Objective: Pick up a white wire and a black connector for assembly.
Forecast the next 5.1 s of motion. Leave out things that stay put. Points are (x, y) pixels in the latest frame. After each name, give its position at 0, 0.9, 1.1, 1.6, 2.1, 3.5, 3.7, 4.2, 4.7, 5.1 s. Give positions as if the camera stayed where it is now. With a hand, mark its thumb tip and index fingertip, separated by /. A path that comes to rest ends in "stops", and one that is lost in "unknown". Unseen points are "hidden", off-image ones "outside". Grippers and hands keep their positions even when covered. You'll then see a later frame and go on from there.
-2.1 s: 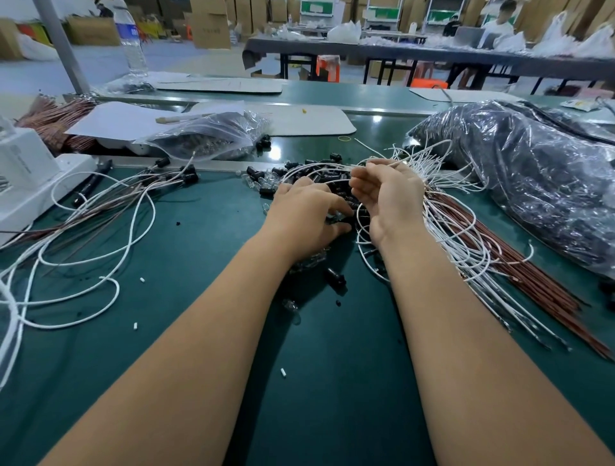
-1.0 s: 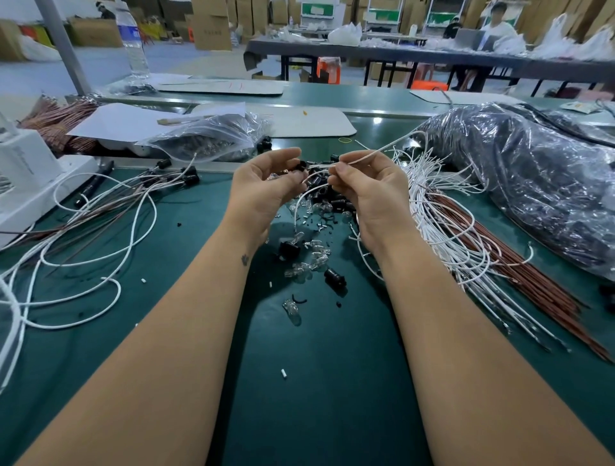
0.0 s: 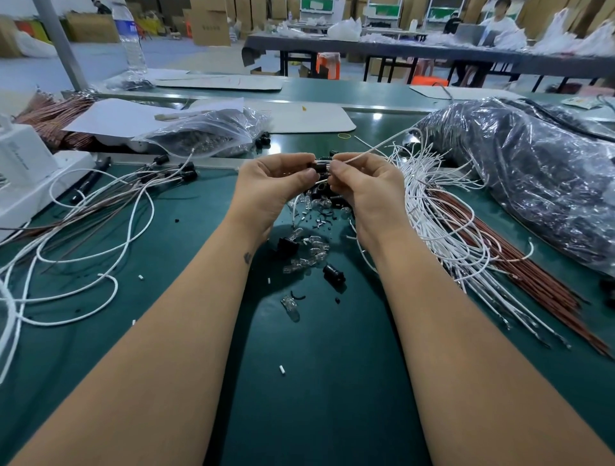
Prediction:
white wire: (375, 149) (371, 149) (364, 143) (309, 164) (306, 184) (209, 227) (204, 230) (196, 232) (201, 231) (206, 230)
black connector socket: (320, 168) (319, 166) (322, 171) (319, 169) (317, 167) (314, 168) (309, 169) (306, 174) (314, 174) (314, 177)
left hand: (314, 180)/(312, 161) (313, 179)/(307, 159) (319, 184)/(315, 164) (251, 170)/(267, 160) (301, 169)/(302, 168) (303, 173)/(306, 167) (295, 173)/(299, 170) (285, 173)/(297, 177) (301, 179)/(306, 174) (299, 179)/(303, 176)
right hand: (332, 167)/(333, 164) (344, 149)/(329, 160) (330, 156)/(312, 162) (348, 155)/(348, 158) (319, 163)/(319, 160) (315, 172)/(322, 165) (333, 165)/(333, 157) (335, 158)/(331, 163) (334, 157)/(331, 164) (333, 162)/(330, 172)

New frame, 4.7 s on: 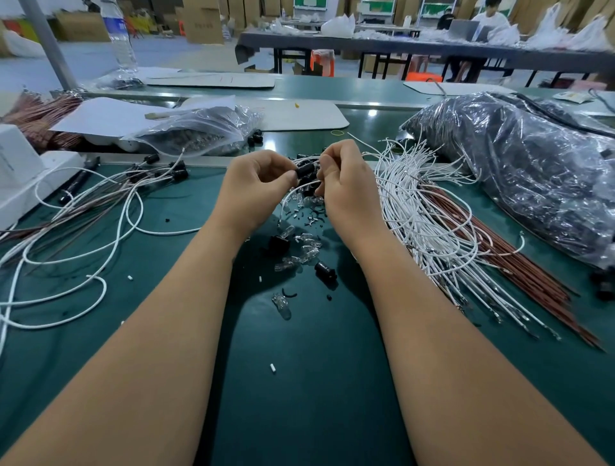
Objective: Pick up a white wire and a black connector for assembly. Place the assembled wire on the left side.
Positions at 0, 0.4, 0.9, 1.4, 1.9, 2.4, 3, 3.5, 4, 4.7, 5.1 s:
white wire: (192, 231) (197, 229) (193, 232) (194, 230) (237, 228) (235, 232) (226, 233) (203, 237) (198, 238) (183, 239) (183, 238)
black connector socket: (306, 171) (305, 174) (311, 173) (312, 166) (351, 175) (348, 181) (335, 165) (276, 130) (300, 151) (299, 172) (301, 173)
brown wire: hidden hidden hidden hidden hidden hidden hidden (418, 134) (390, 152) (404, 141) (405, 141)
left hand: (293, 176)/(297, 171) (290, 177)/(295, 174) (299, 174)/(300, 174) (309, 170)/(308, 168) (342, 173)/(345, 177) (339, 178)/(340, 185) (324, 163)/(325, 169) (267, 136)/(267, 142) (290, 156)/(289, 162) (288, 172)/(289, 173) (291, 173)/(291, 174)
right hand: (325, 154)/(322, 160) (324, 159)/(322, 168) (322, 161)/(319, 169) (316, 164)/(312, 165) (472, 157)/(461, 142) (464, 209)/(466, 206) (434, 177)/(424, 174) (392, 138)/(387, 134) (330, 157)/(323, 160) (353, 150)/(347, 154) (351, 152)/(346, 156)

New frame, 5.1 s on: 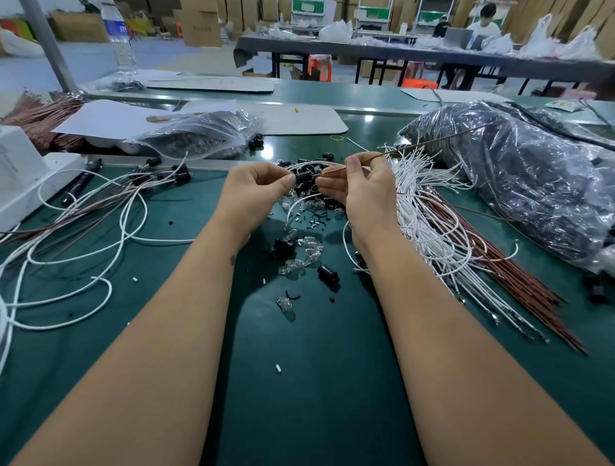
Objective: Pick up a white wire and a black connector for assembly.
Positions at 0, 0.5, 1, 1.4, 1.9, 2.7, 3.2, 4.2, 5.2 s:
white wire: (187, 241) (189, 241) (190, 236) (196, 222) (198, 225) (198, 229) (198, 231) (192, 236) (195, 230)
black connector socket: (304, 178) (309, 179) (313, 179) (310, 179) (309, 172) (311, 176) (313, 178) (290, 170) (315, 184)
brown wire: (406, 148) (384, 157) (376, 157) (306, 177) (214, 204) (211, 220) (208, 227) (198, 232) (203, 227)
left hand: (294, 177)/(295, 179) (298, 177)/(299, 181) (306, 187)/(310, 181) (296, 184)/(298, 168) (296, 180)/(298, 185) (301, 184)/(302, 190) (304, 187)/(301, 195) (282, 180)/(285, 188) (304, 189)/(312, 188)
right hand: (353, 158)/(349, 162) (328, 166)/(317, 167) (319, 166)/(316, 174) (320, 168)/(319, 169) (337, 155)/(328, 173) (329, 178)/(323, 173) (327, 178)/(326, 174) (345, 194)/(342, 200) (337, 160)/(333, 177)

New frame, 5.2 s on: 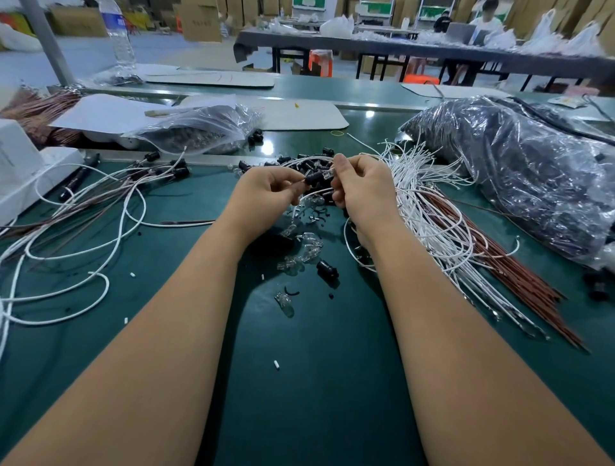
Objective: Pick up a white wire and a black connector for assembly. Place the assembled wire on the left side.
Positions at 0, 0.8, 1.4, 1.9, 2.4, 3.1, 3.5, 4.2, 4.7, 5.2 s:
white wire: (192, 225) (191, 227) (196, 228) (178, 222) (195, 139) (61, 234) stops
black connector socket: (314, 179) (310, 178) (313, 187) (310, 166) (304, 155) (206, 142) (150, 135) stops
brown wire: (202, 222) (200, 221) (200, 224) (192, 218) (210, 146) hidden hidden hidden hidden hidden
white wire: (319, 191) (319, 191) (319, 191) (319, 191) (319, 191) (319, 191) (319, 189) (314, 166) (310, 154) (323, 131)
left hand: (303, 184)/(311, 183) (299, 183)/(303, 180) (304, 190)/(303, 195) (299, 172)/(308, 171) (187, 152)/(202, 168) (140, 159)/(156, 136) (293, 196)/(302, 197) (288, 181)/(298, 164) (265, 154)/(270, 160) (235, 150)/(241, 161)
right hand: (337, 155)/(333, 172) (326, 166)/(321, 176) (322, 173)/(321, 184) (323, 156)/(319, 159) (338, 155)/(334, 149) (348, 168)/(335, 161) (338, 194)/(311, 163) (339, 169)/(323, 170) (343, 171)/(337, 178) (355, 142)/(345, 172)

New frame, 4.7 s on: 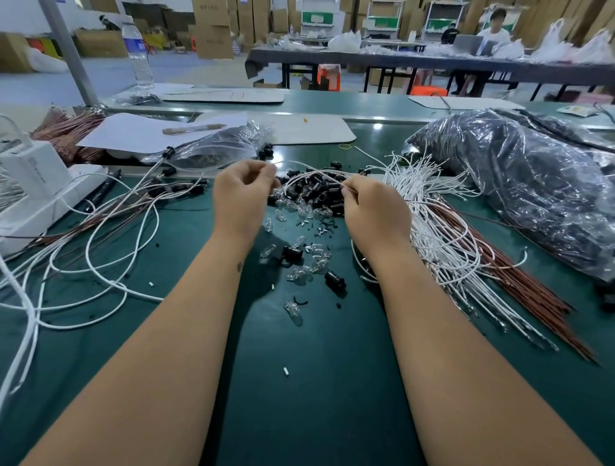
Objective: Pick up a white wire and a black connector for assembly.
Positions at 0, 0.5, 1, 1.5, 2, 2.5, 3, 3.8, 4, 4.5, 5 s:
white wire: (317, 172) (329, 151) (372, 161) (389, 160) (353, 181) (354, 184) (355, 181) (353, 172) (363, 171) (395, 168) (392, 171)
left hand: (275, 170)/(280, 175) (247, 166)/(252, 176) (304, 183)/(320, 192) (307, 197)/(309, 185) (310, 207)/(316, 194) (310, 200)/(314, 209) (310, 191)/(313, 207) (291, 185)/(294, 196) (281, 178)/(284, 192) (318, 209)/(329, 186) (327, 208)/(336, 199)
right hand: (350, 184)/(344, 191) (361, 158)/(352, 186) (400, 173)/(395, 175) (425, 134)/(397, 129) (326, 186)/(322, 189) (328, 192)/(326, 194) (330, 187)/(329, 188) (322, 179)/(318, 181) (342, 174)/(336, 176) (372, 166)/(365, 169) (368, 174)/(362, 181)

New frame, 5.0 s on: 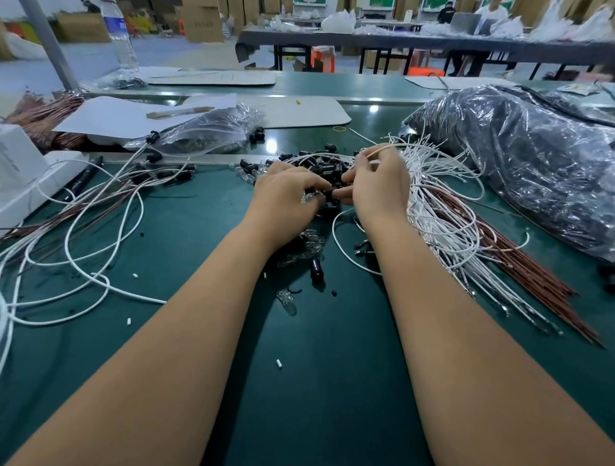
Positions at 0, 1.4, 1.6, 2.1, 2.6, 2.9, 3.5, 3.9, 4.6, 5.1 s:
white wire: (389, 147) (386, 160) (385, 160) (382, 160) (373, 155) (379, 161) (372, 158) (372, 157) (364, 151) (316, 87)
black connector socket: (325, 194) (289, 153) (292, 157) (300, 162) (308, 166) (304, 163) (308, 166) (313, 163) (318, 165) (318, 174)
left hand: (321, 192)/(330, 182) (282, 159)/(284, 150) (284, 164)/(288, 154) (292, 167)/(298, 159) (299, 176)/(301, 161) (297, 175)/(299, 160) (301, 179)/(303, 161) (304, 170)/(304, 159) (313, 175)/(313, 162) (317, 180)/(287, 146)
right hand: (364, 154)/(358, 162) (325, 160)/(331, 152) (318, 167)/(327, 159) (318, 170)/(323, 164) (316, 165)/(323, 162) (314, 161)/(318, 165) (321, 154)/(320, 170) (319, 154)/(314, 170) (322, 148)/(322, 170) (320, 147)/(314, 181)

